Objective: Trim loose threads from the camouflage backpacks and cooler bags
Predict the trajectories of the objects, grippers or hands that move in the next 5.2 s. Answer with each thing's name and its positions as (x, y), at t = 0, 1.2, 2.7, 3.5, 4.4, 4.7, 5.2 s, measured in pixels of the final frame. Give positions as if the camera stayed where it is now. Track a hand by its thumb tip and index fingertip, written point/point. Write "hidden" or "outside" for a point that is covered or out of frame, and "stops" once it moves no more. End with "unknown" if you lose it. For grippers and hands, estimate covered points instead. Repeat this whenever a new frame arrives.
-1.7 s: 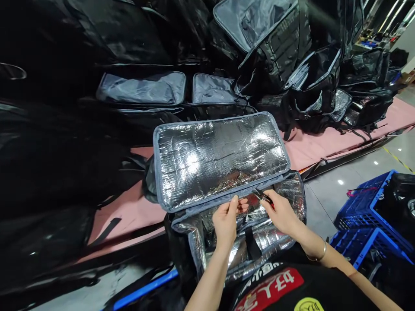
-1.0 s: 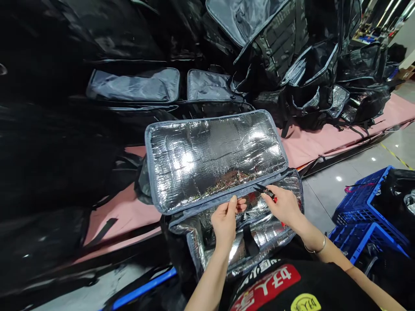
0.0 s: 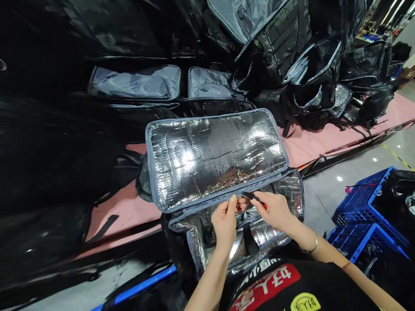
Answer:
black and red thread snips: (255, 200) (254, 168) (244, 166) (251, 162) (243, 167) (243, 167) (254, 163)
left hand: (237, 197)/(241, 202) (232, 176)/(236, 178) (229, 174)/(230, 176) (230, 172)/(230, 178) (229, 174)/(230, 176) (229, 173)/(230, 176) (236, 171)/(236, 169)
right hand: (254, 201)/(252, 197) (249, 172)/(252, 174) (247, 167)/(244, 168) (247, 168)/(248, 170) (244, 167)/(244, 169) (244, 167)/(244, 169) (252, 169)/(251, 168)

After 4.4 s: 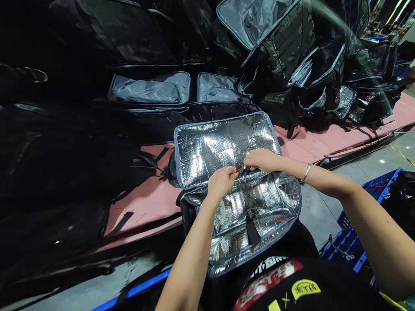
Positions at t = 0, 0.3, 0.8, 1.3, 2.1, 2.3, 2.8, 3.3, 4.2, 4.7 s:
black and red thread snips: (250, 167) (250, 166) (260, 163) (263, 159) (259, 162) (250, 164) (249, 164) (249, 164) (255, 163) (254, 165)
left hand: (236, 173)/(237, 176) (236, 172)/(237, 175) (243, 170)/(243, 169) (247, 175)/(247, 175) (247, 183)/(249, 193) (237, 182)/(240, 185) (240, 172)/(241, 177) (241, 174)/(242, 176) (238, 178)/(239, 180) (235, 195)/(234, 191)
right hand: (251, 167)/(250, 168) (251, 166)/(250, 169) (258, 169)/(257, 168) (259, 162)/(257, 157) (255, 165)/(254, 162) (247, 169)/(245, 164) (242, 167)/(244, 163) (241, 167)/(242, 163) (248, 166)/(248, 169) (249, 169)/(247, 166)

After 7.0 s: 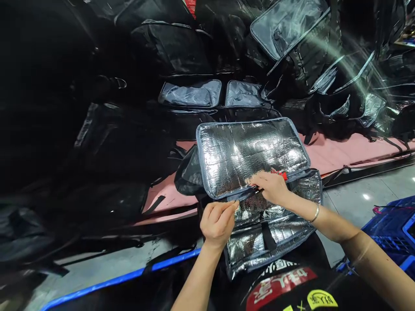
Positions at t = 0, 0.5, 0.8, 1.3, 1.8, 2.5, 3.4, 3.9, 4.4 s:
camouflage cooler bag with silver lining: (256, 193) (254, 191) (254, 192) (253, 193) (253, 193) (253, 192) (252, 189) (250, 189) (249, 187)
black and red thread snips: (263, 187) (264, 198) (260, 197) (258, 201) (262, 204) (257, 190) (250, 200) (272, 189) (275, 186)
left hand: (234, 205)/(239, 206) (233, 201)/(239, 201) (234, 204)/(238, 201) (240, 197)/(238, 196) (239, 196)/(237, 199) (241, 197)/(239, 200) (220, 198)/(223, 202) (223, 201)/(231, 216) (247, 196)/(248, 191)
right hand: (264, 185)/(252, 187) (252, 193)/(252, 201) (247, 193)/(253, 202) (245, 198)/(252, 207) (250, 200)/(253, 206) (251, 191)/(263, 200) (246, 202)/(251, 205) (265, 183)/(265, 191) (265, 185)/(269, 191)

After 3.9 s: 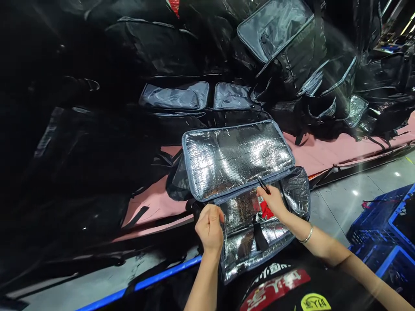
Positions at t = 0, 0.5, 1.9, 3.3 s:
black and red thread snips: (265, 192) (267, 189) (257, 185) (264, 185)
left hand: (214, 208)/(222, 223) (240, 201)/(240, 196) (247, 190)/(246, 194) (203, 181)/(192, 185)
right hand: (257, 187)/(258, 195) (258, 189)/(262, 194) (258, 186)/(263, 190) (255, 180)/(256, 170)

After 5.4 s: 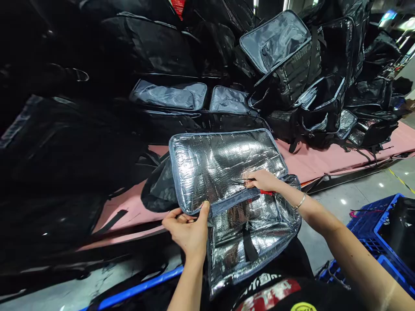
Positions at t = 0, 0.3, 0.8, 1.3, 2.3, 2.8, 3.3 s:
camouflage cooler bag with silver lining: (232, 203) (232, 202) (233, 201) (228, 199) (226, 193) (226, 191) (233, 191)
black and red thread snips: hidden (251, 185) (237, 185) (240, 191) (290, 193) stops
left hand: (207, 203)/(181, 210) (207, 202)/(182, 208) (214, 201)/(182, 207) (211, 199)/(179, 204) (208, 200)/(177, 201) unknown

